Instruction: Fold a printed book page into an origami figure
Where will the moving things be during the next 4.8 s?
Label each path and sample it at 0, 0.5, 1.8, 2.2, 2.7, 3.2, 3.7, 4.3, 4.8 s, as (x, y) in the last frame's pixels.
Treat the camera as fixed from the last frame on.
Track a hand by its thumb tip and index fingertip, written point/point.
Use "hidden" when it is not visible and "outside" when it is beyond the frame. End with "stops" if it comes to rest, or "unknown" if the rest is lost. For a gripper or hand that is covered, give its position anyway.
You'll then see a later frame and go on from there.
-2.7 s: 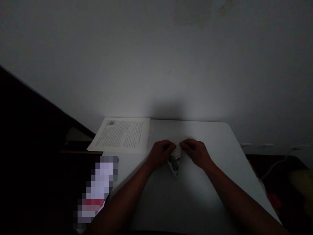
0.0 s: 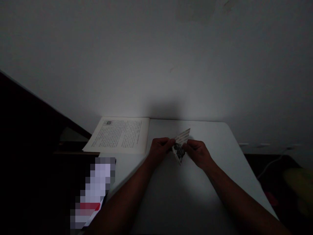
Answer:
folded printed book page: (180, 146) (180, 144) (180, 143) (180, 142) (180, 141) (179, 142) (181, 138) (184, 137) (184, 138)
left hand: (175, 140)/(174, 149) (174, 140)/(170, 149) (173, 138)/(171, 148) (170, 136)/(169, 147) (169, 136)/(169, 147) (170, 137)/(169, 148) (177, 145)/(174, 147) (179, 146)/(176, 147) (176, 143)/(175, 144)
right hand: (182, 146)/(181, 152) (180, 149)/(181, 154) (184, 143)/(183, 145) (185, 142)/(184, 143) (187, 141)/(185, 142) (184, 142)/(183, 144) (183, 144)/(182, 140) (187, 140)/(186, 137) (186, 141)/(189, 140)

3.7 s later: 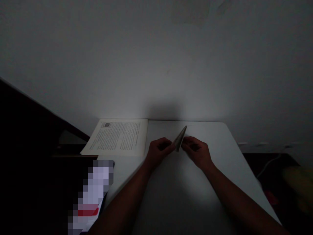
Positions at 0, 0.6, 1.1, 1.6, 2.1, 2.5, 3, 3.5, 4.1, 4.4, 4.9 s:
folded printed book page: (179, 139) (183, 138) (183, 139) (182, 139) (183, 140) (184, 144) (183, 145) (182, 147) stops
left hand: (176, 146)/(172, 149) (178, 148)/(175, 148) (175, 144)/(173, 145) (171, 140)/(172, 141) (176, 144)/(174, 139) (175, 142)/(176, 140) (177, 145)/(177, 138) (178, 148)/(178, 138) (180, 149)/(179, 139) stops
right hand: (182, 145)/(181, 141) (185, 141)/(185, 138) (185, 142)/(187, 141) (187, 145)/(182, 144) (187, 152)/(179, 151) (189, 159)/(176, 150) (191, 158)/(176, 150) (194, 159)/(173, 151) (195, 160)/(174, 151) (193, 161)/(174, 149) (192, 162)/(172, 147)

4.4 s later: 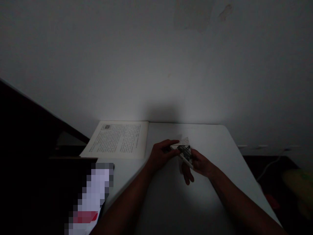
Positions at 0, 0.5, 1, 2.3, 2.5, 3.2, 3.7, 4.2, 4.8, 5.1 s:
folded printed book page: (184, 150) (184, 151) (183, 150) (177, 146) (178, 147) (176, 148) (177, 146) (177, 146) (178, 148) (179, 148)
left hand: (180, 152)/(180, 142) (181, 152)/(180, 144) (180, 150)/(181, 146) (175, 144)/(176, 146) (178, 148)/(177, 146) (176, 146)/(178, 146) (175, 145)/(174, 147) (175, 144)/(174, 146) (175, 144)/(175, 145) (183, 162)/(176, 137)
right hand: (194, 164)/(174, 152) (194, 166)/(173, 150) (191, 167)/(173, 149) (187, 146)/(186, 146) (187, 146)/(186, 147) (185, 146)/(184, 148) (186, 144)/(184, 146) stops

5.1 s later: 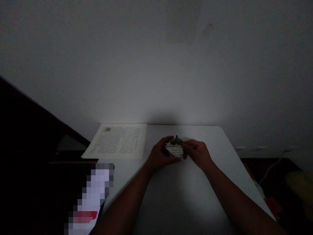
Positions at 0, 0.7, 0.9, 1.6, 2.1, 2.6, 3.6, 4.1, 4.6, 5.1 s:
left hand: (180, 161)/(173, 137) (172, 145)/(171, 145) (169, 142)/(168, 143) (170, 144)/(170, 143) (170, 143)/(170, 143) (175, 150)/(174, 150) (174, 150)/(174, 151) (176, 151)/(174, 151) (175, 151)/(173, 153) (175, 151)/(173, 154)
right hand: (183, 146)/(180, 146) (181, 147)/(179, 146) (183, 144)/(180, 146) (186, 145)/(182, 146) (184, 144)/(182, 148) (181, 147)/(180, 150) (181, 148)/(180, 152) stops

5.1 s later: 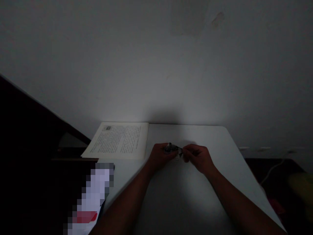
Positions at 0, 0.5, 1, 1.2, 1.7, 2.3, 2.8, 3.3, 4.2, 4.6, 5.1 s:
folded printed book page: (173, 151) (173, 150) (173, 151) (174, 150) (174, 149) (180, 145) (177, 148) (174, 152) (173, 151) (176, 149) (178, 150)
left hand: (177, 152)/(176, 155) (178, 152)/(176, 154) (178, 152)/(176, 153) (178, 151)/(177, 152) (176, 148)/(174, 149) (172, 143)/(172, 148) (176, 147)/(173, 146) (177, 150)/(175, 150) (175, 149)/(174, 148) (175, 148)/(178, 150) (175, 147)/(178, 147)
right hand: (182, 151)/(182, 154) (182, 150)/(182, 153) (183, 150)/(182, 153) (183, 150)/(182, 153) (184, 149)/(183, 152) (190, 145)/(189, 148) (186, 148)/(187, 151) (183, 150)/(184, 154) (181, 155)/(181, 152) (183, 152)/(184, 153) (185, 149)/(186, 146)

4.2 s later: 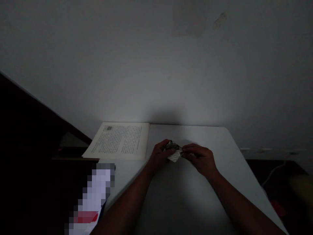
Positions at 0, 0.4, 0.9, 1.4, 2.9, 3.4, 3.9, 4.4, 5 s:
folded printed book page: (174, 151) (177, 149) (179, 151) (178, 151) (175, 156) (174, 155) (176, 155) (183, 155) (187, 157)
left hand: (176, 149)/(175, 149) (176, 149)/(179, 151) (177, 148)/(180, 147) (175, 146)/(178, 147) (175, 148)/(172, 153) (174, 147)/(171, 151) (176, 147)/(174, 151) (182, 153)/(178, 160) (187, 157)/(182, 168)
right hand: (182, 156)/(182, 153) (184, 152)/(185, 153) (186, 150)/(187, 147) (185, 151)/(184, 156) (179, 155)/(183, 165) (179, 155)/(183, 165) (181, 153)/(182, 160) (185, 149)/(183, 154) (186, 147)/(186, 154)

